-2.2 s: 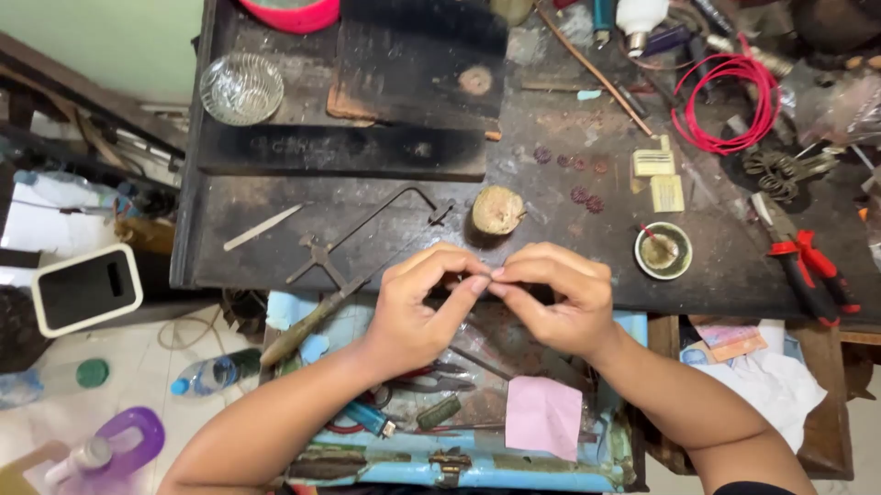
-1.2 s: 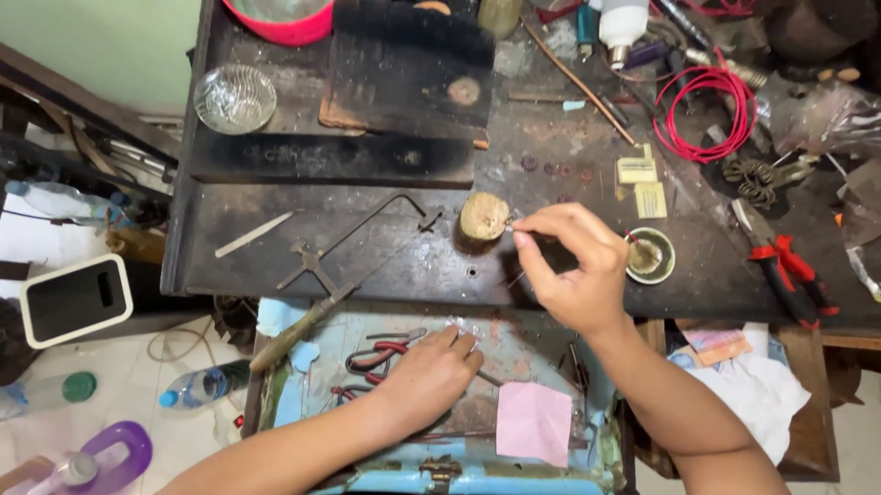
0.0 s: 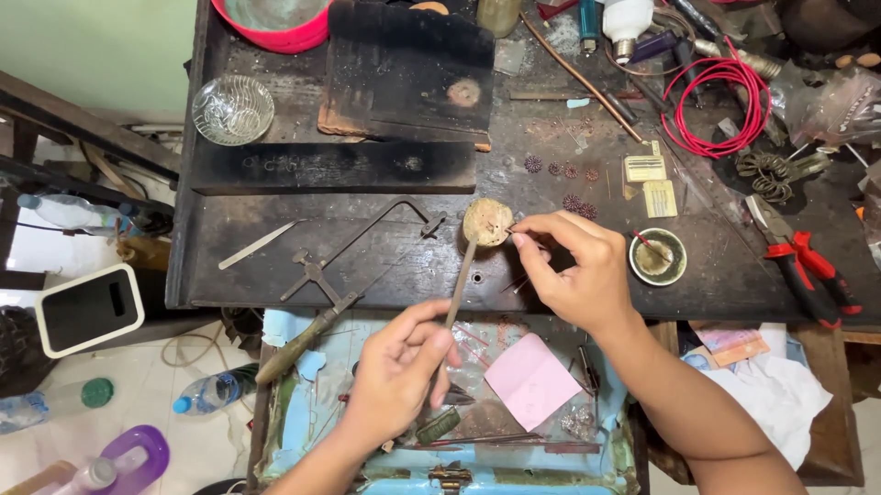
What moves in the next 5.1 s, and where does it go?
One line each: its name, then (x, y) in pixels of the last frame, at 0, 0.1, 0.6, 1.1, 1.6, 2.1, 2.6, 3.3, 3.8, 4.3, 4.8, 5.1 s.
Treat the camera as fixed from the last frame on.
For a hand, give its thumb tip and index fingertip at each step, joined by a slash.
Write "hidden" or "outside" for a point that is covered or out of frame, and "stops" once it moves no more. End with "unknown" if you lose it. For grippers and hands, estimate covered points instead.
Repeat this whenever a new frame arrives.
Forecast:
flat metal hand file: (457, 300) (470, 292) (490, 263) (490, 264) (491, 268) (489, 267) (498, 241) (498, 240) (501, 235) (490, 260) (492, 222) (466, 230)
short thin copper wire piece: (512, 232) (512, 233) (513, 231) (514, 230) (512, 234) (514, 231) (512, 231) (512, 230) (512, 229) (513, 229) (511, 230) (505, 274)
left hand: (448, 338)/(457, 307) (463, 327)/(467, 280) (482, 290)/(489, 259) (482, 294)/(492, 262) (477, 299)/(483, 261) (475, 301)/(485, 266) (486, 272)/(498, 242) (489, 268)/(503, 241) (488, 254)/(503, 230) (484, 292)/(493, 260) (486, 248)/(493, 213) (497, 285)/(501, 269)
right hand: (521, 232)/(518, 233) (522, 232)/(517, 233) (522, 230)/(520, 233) (525, 228)/(520, 231) (518, 236)/(517, 232) (520, 233)/(520, 233) (518, 230)/(518, 233) (517, 230)/(516, 231) (517, 229)/(517, 230) (517, 227)/(516, 230) (517, 228)/(515, 230) (516, 275)/(511, 276)

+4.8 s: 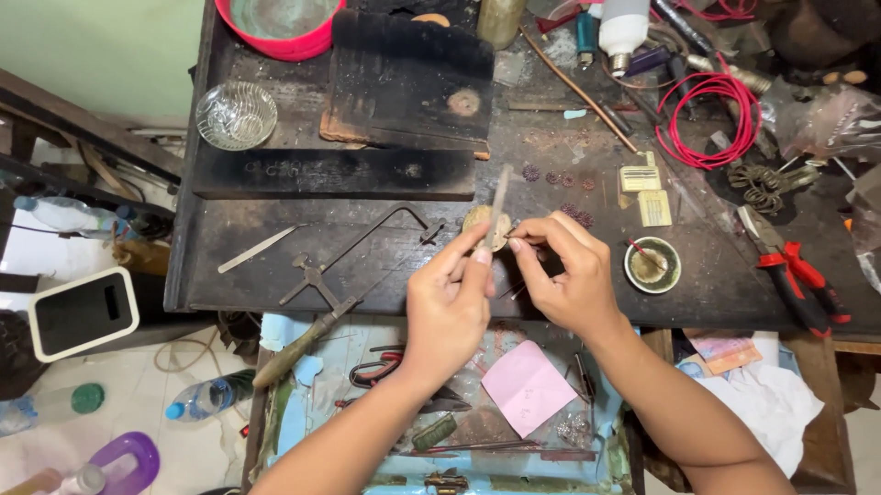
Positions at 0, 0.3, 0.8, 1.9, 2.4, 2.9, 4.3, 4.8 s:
flat metal hand file: (491, 230) (467, 238) (467, 240) (487, 274) (500, 240) (498, 246) (475, 247) (475, 247)
short thin copper wire piece: (509, 238) (503, 281) (503, 289) (509, 238) (511, 237) (511, 238) (505, 297) (506, 298)
left hand: (485, 256)/(492, 221) (495, 292)/(499, 276) (495, 295)/(498, 288) (476, 310)/(485, 276) (486, 266)/(499, 237) (485, 275)/(497, 246) (496, 303)/(499, 291) (493, 302)/(498, 296)
right hand: (514, 236)/(513, 238) (514, 282)/(509, 283) (513, 291)/(513, 289) (517, 237)/(518, 246) (516, 236)/(512, 242) (515, 235)/(512, 241) (508, 296)/(509, 296) (511, 302)/(511, 297)

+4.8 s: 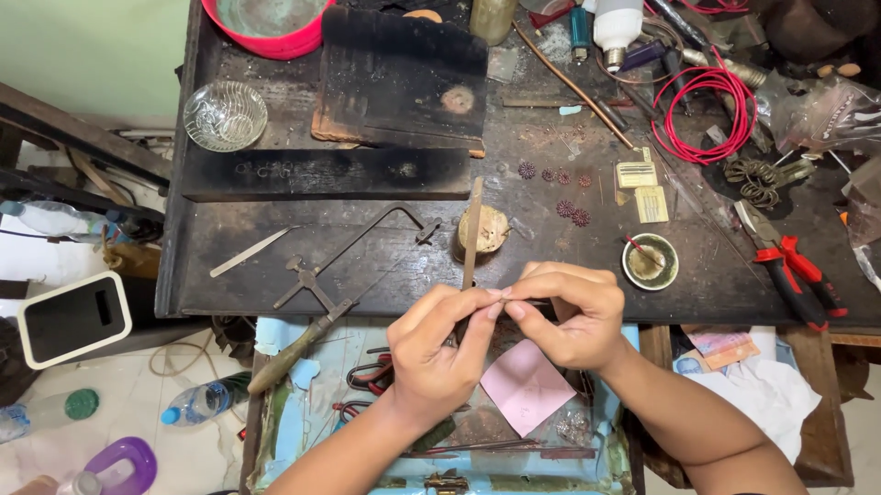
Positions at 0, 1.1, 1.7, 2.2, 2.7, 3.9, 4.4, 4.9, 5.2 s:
flat metal hand file: (471, 247) (489, 257) (493, 253) (476, 265) (481, 286) (486, 273) (486, 273) (485, 274) (498, 231)
short thin copper wire piece: (502, 298) (518, 274) (517, 275) (514, 242) (507, 237) stops
left hand: (490, 303)/(495, 297) (500, 303)/(505, 302) (502, 309)/(509, 303) (476, 308)/(475, 260) (471, 320)/(480, 285) (479, 304)/(490, 277) (481, 309)/(487, 275) (481, 311)/(488, 276) (493, 252)/(501, 226)
right hand: (508, 302)/(508, 297) (522, 284)/(539, 257) (521, 284)/(520, 261) (523, 252)/(517, 248) (516, 239)/(512, 239) (511, 236)/(507, 240) (516, 239)/(510, 239) (518, 238)/(512, 238) (511, 236)/(508, 241)

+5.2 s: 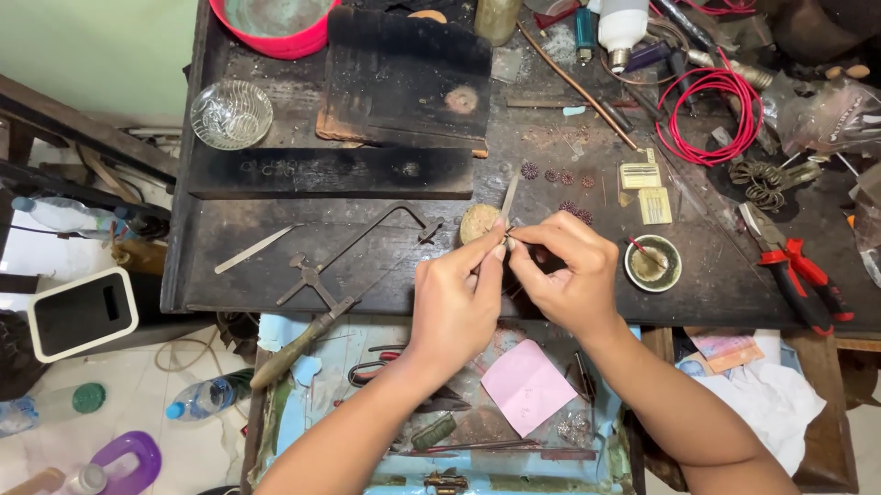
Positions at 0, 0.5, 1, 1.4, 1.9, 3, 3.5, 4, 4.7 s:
flat metal hand file: (500, 231) (495, 246) (464, 236) (469, 255) (460, 244) (486, 276) (489, 271) (489, 271) (501, 233)
short thin copper wire piece: (508, 235) (508, 236) (515, 245) (502, 310) (495, 298) (511, 237) stops
left hand: (494, 252)/(503, 226) (492, 267)/(502, 243) (487, 282)/(488, 252) (496, 318)/(495, 299) (483, 304)/(489, 295) (477, 314)/(485, 278) (480, 311)/(490, 278) (480, 305)/(490, 275) (494, 256)/(504, 230)
right hand: (513, 236)/(510, 240) (514, 237)/(509, 239) (521, 251)/(515, 251) (509, 309)/(505, 307) (498, 302)/(501, 292) (515, 237)/(516, 246) stops

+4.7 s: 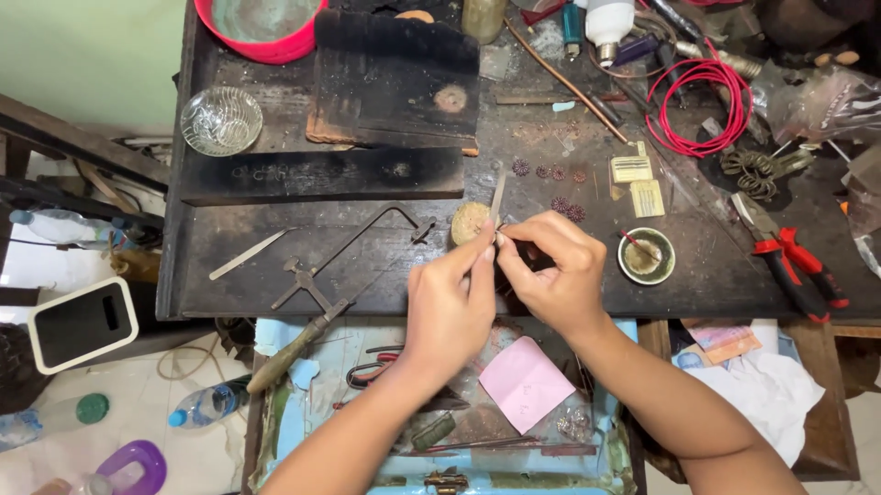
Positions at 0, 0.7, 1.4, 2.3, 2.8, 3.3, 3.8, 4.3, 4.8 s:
flat metal hand file: (491, 230) (449, 256) (444, 251) (424, 241) (409, 246) (408, 257) (427, 268) stops
short thin copper wire piece: (500, 231) (482, 297) (477, 297) (485, 282) (525, 228) (510, 238) stops
short thin copper wire piece: hidden hidden hidden hidden (509, 281) (500, 286) (479, 289) (464, 309) (463, 309)
left hand: (485, 253)/(495, 227) (474, 313)/(473, 297) (466, 306)/(470, 298) (453, 293)/(454, 282) (431, 298)/(435, 276) (427, 303)/(431, 285) (450, 315)/(449, 295) (454, 317)/(457, 305) (453, 317)/(456, 307)
right hand: (507, 234)/(505, 239) (487, 304)/(480, 300) (491, 303)/(495, 292) (508, 282)/(522, 259) (530, 229)/(529, 223) (501, 287)/(498, 279) (485, 292)/(492, 289) (475, 316)/(478, 308) (473, 314)/(471, 305)

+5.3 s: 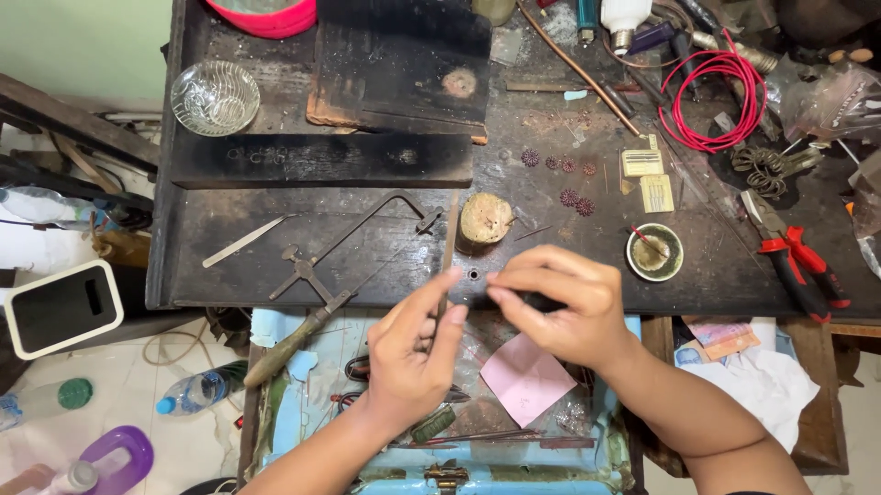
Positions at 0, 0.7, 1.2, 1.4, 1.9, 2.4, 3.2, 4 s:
flat metal hand file: (447, 258) (487, 262) (495, 240) (493, 251) (490, 261) (490, 262) (496, 221) (493, 256)
short thin copper wire piece: (491, 282) (510, 228) stops
left hand: (457, 311)/(455, 273) (482, 299)/(487, 264) (490, 270)/(498, 241) (487, 280)/(495, 250) (484, 303)/(490, 275) (487, 302)/(492, 266) (492, 253)/(499, 224) (490, 285)/(499, 253)
right hand: (489, 287)/(491, 282) (517, 229)/(514, 229) stops

